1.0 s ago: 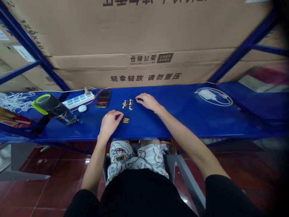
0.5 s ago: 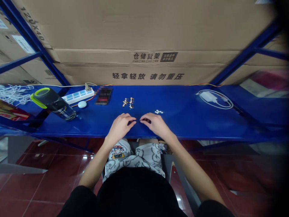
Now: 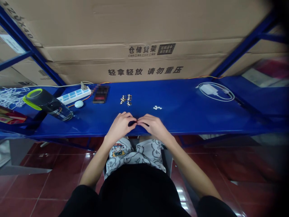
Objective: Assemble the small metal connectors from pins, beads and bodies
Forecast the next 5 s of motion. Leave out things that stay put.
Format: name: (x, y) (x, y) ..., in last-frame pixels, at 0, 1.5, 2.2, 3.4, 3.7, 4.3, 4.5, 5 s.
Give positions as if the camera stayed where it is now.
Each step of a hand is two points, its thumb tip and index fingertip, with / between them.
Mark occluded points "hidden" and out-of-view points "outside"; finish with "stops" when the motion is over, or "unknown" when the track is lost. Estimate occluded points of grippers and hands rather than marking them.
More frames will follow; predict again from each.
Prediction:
small brass connector with white beads: (137, 122) (138, 123) (129, 124) (125, 119) (125, 118) hidden hidden hidden
small brass connector with white beads: (129, 105) (129, 105) (129, 105) (129, 105) (129, 104) (134, 115) (137, 120) (137, 122)
left hand: (136, 123)/(136, 122) (139, 124)/(138, 124) (128, 124)/(128, 125) (125, 119)/(125, 119) (125, 118)/(125, 116) (132, 118)/(133, 115) (137, 122)/(138, 120) (136, 123)/(136, 122)
right hand: (138, 123)/(135, 125) (141, 124)/(137, 125) (154, 111)/(150, 111) (141, 108)/(135, 106) (132, 105)/(127, 103) (137, 115)/(134, 116) (139, 121)/(137, 122) (138, 123)/(136, 124)

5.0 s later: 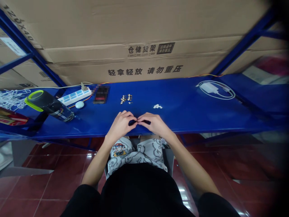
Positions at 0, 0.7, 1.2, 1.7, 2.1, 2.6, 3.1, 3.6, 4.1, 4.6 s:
right hand: (138, 123)/(136, 124) (139, 124)/(137, 126) (139, 125)/(139, 127) (141, 125)/(141, 127) (140, 125)/(139, 127) (141, 125)/(141, 127) stops

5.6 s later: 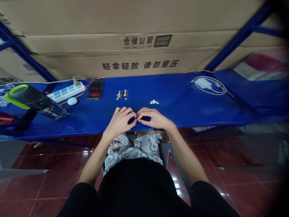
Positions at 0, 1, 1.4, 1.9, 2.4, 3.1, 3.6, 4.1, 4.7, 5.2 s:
right hand: (140, 120)/(139, 123) (141, 121)/(141, 122) (139, 119)/(139, 121) (140, 120)/(142, 122) (141, 120)/(143, 122) (140, 119)/(140, 121) (141, 117)/(140, 117) stops

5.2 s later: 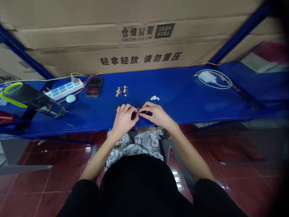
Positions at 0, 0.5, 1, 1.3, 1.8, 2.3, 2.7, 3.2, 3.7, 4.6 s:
small brass connector with white beads: (138, 112) (139, 112) (137, 111) (138, 109) (138, 112) (128, 112) (122, 111) hidden hidden hidden
small brass connector with white beads: (126, 94) (126, 94) (126, 94) (126, 94) (126, 94) (126, 94) (126, 94) (124, 94) (128, 101) (136, 117)
left hand: (137, 113)/(137, 114) (137, 112)/(137, 113) (136, 112)/(136, 112) (136, 112)/(137, 110) (137, 113)/(137, 114) (128, 113)/(128, 114) (121, 111)/(121, 112) (120, 109)/(120, 108) (122, 107)/(122, 107) (136, 117)/(137, 116)
right hand: (140, 114)/(138, 114) (142, 114)/(143, 115) (146, 107)/(145, 106) (140, 109)/(136, 109) (139, 112)/(137, 112) (150, 100)/(147, 101) (135, 96)/(131, 92) (127, 94)/(124, 93) (129, 102)/(129, 102) (136, 119)/(136, 118)

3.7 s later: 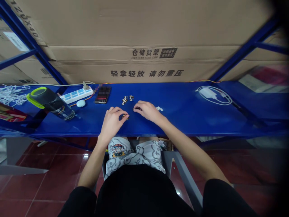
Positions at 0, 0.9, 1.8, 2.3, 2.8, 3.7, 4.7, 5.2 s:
small brass connector with white beads: (134, 109) (141, 125) (141, 124) (140, 126) (141, 125) (141, 124) (140, 123) (121, 125)
left hand: (128, 115)/(128, 114) (140, 125)/(141, 125) (138, 125)/(140, 127) (138, 125)/(139, 128) (140, 127)/(141, 126) (139, 124)/(139, 124) (139, 123)/(138, 124) (119, 126)/(119, 126)
right hand: (135, 110)/(134, 110) (140, 127)/(140, 126) (143, 126)/(140, 128) (143, 128)/(140, 130) (143, 129)/(142, 131) (150, 123)/(150, 125) (153, 116)/(150, 118) (155, 112)/(151, 112)

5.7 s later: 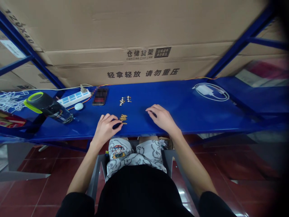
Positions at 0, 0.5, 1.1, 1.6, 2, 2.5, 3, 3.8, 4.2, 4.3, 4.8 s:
small brass connector with white beads: (129, 101) (128, 101) (129, 106) (136, 121) (138, 122) (138, 122) (138, 122) (139, 123) stops
left hand: (122, 123)/(121, 123) (125, 118)/(124, 118) (127, 111)/(128, 111) (134, 120)/(136, 117) (138, 123)/(138, 122) (137, 123)/(137, 122) (137, 124)/(137, 123) (138, 124)/(138, 124) (138, 120)/(138, 120) (138, 120)/(139, 121) (139, 123)/(139, 123)
right hand: (150, 111)/(145, 112) (131, 102)/(127, 98) (130, 105)/(130, 106) (137, 120)/(136, 121) (139, 123)/(137, 125) (140, 122)/(137, 122) (139, 124)/(138, 125) (141, 124)/(138, 125) (143, 124)/(142, 123) stops

